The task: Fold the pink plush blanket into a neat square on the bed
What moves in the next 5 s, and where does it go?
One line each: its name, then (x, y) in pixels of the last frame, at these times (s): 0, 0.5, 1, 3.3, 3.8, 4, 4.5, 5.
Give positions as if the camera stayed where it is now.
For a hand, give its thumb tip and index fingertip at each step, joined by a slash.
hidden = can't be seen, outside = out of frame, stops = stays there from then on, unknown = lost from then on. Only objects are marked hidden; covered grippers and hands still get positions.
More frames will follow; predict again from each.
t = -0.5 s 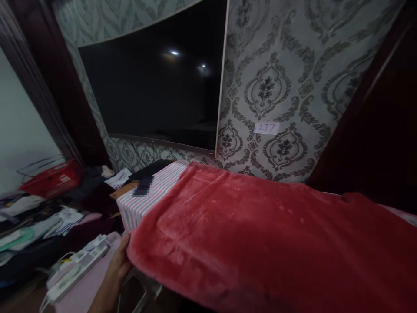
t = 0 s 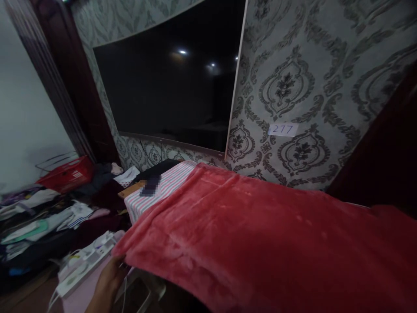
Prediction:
pink plush blanket: (300, 248) (279, 229) (272, 213) (265, 199) (264, 201) (265, 200) (270, 212) (268, 216)
left hand: (124, 252)/(122, 249) (169, 194)/(172, 194) (169, 189)/(168, 191) (198, 162)/(196, 161) (198, 161)/(195, 161) (200, 161)/(197, 161) (204, 180)/(203, 175) (197, 193)/(196, 187)

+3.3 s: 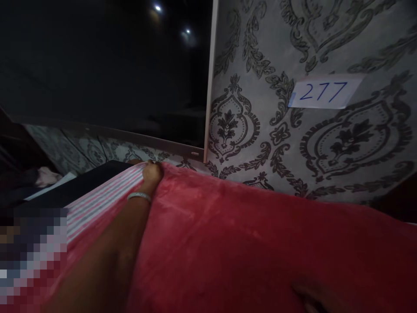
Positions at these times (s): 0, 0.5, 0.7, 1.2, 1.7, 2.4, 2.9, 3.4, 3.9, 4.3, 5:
pink plush blanket: (300, 265) (300, 271) (301, 271) outside outside hidden hidden outside outside stops
left hand: (159, 167)/(157, 165) (160, 165)/(155, 164) (162, 165)/(158, 165) (164, 209)/(164, 194) (142, 255)/(145, 231) outside outside (13, 288)/(27, 284) (171, 240)/(174, 221) (215, 242)/(211, 218) (219, 238)/(214, 222)

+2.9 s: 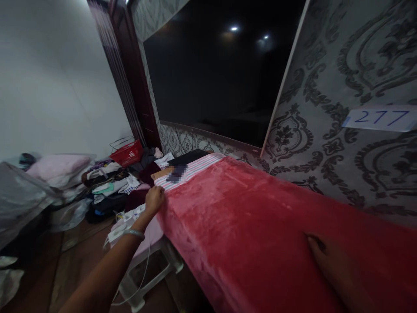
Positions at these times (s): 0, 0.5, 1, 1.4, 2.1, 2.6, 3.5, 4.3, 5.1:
pink plush blanket: (316, 254) (317, 251) (329, 260) (329, 260) (329, 260) (329, 260) (369, 283) (391, 297) (356, 260)
left hand: (164, 193)/(167, 194) (182, 180)/(182, 182) (235, 186)/(236, 181) (258, 199)/(258, 190) (262, 195)/(260, 191) (279, 204)/(277, 204) (348, 263)/(348, 244) (349, 261)/(349, 245) outside
right hand: (308, 237)/(304, 235) (308, 235)/(301, 232) (311, 229)/(300, 223) (310, 225)/(301, 220) (359, 309)/(348, 277) outside unknown

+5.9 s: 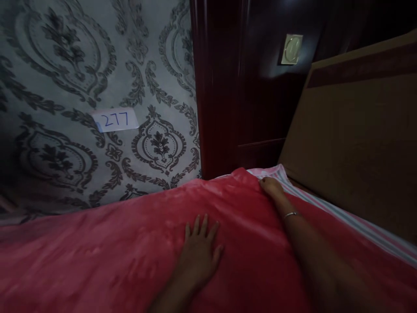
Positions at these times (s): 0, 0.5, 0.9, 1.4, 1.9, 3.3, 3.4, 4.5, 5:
pink plush blanket: (150, 261) (151, 257) (151, 260) (154, 263) (159, 257) (160, 254) (160, 254) (163, 258) (162, 261)
right hand: (259, 181)/(261, 184) (249, 178)/(248, 181) (240, 182)/(243, 175) (254, 173)/(249, 171) (263, 170)/(260, 162) (255, 177)/(257, 172) (256, 177)/(257, 172) (318, 201)/(319, 202) (317, 201)/(320, 204)

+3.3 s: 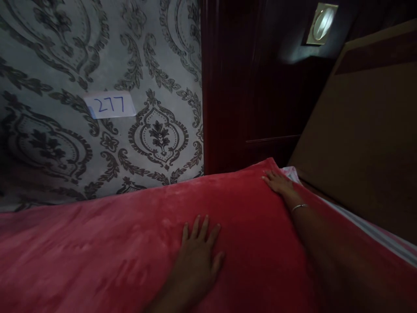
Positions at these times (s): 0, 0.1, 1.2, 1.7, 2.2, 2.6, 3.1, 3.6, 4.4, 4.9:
pink plush blanket: (153, 256) (153, 256) (153, 267) (151, 272) (151, 273) (149, 274) (142, 266) (134, 270) (114, 286) (114, 286)
left hand: (221, 252)/(220, 226) (221, 252)/(220, 226) (216, 242)/(216, 249) (215, 246)/(217, 255) (225, 253)/(223, 262) (226, 258)/(225, 261) (227, 261)/(227, 262) (227, 261)/(226, 262) (226, 262)/(225, 262) (228, 256)/(225, 260)
right hand: (262, 176)/(265, 171) (264, 177)/(265, 172) (336, 208)/(337, 209) (336, 209)/(338, 212) (340, 209)/(340, 212) (341, 212)/(342, 211) (234, 178)/(231, 179) (228, 180)/(230, 174) (256, 177)/(260, 172) (300, 193)/(300, 189)

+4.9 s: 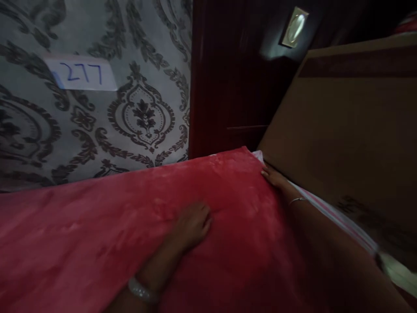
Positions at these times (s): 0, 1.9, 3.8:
pink plush blanket: (134, 239) outside outside
left hand: (210, 218)/(208, 221) outside unknown

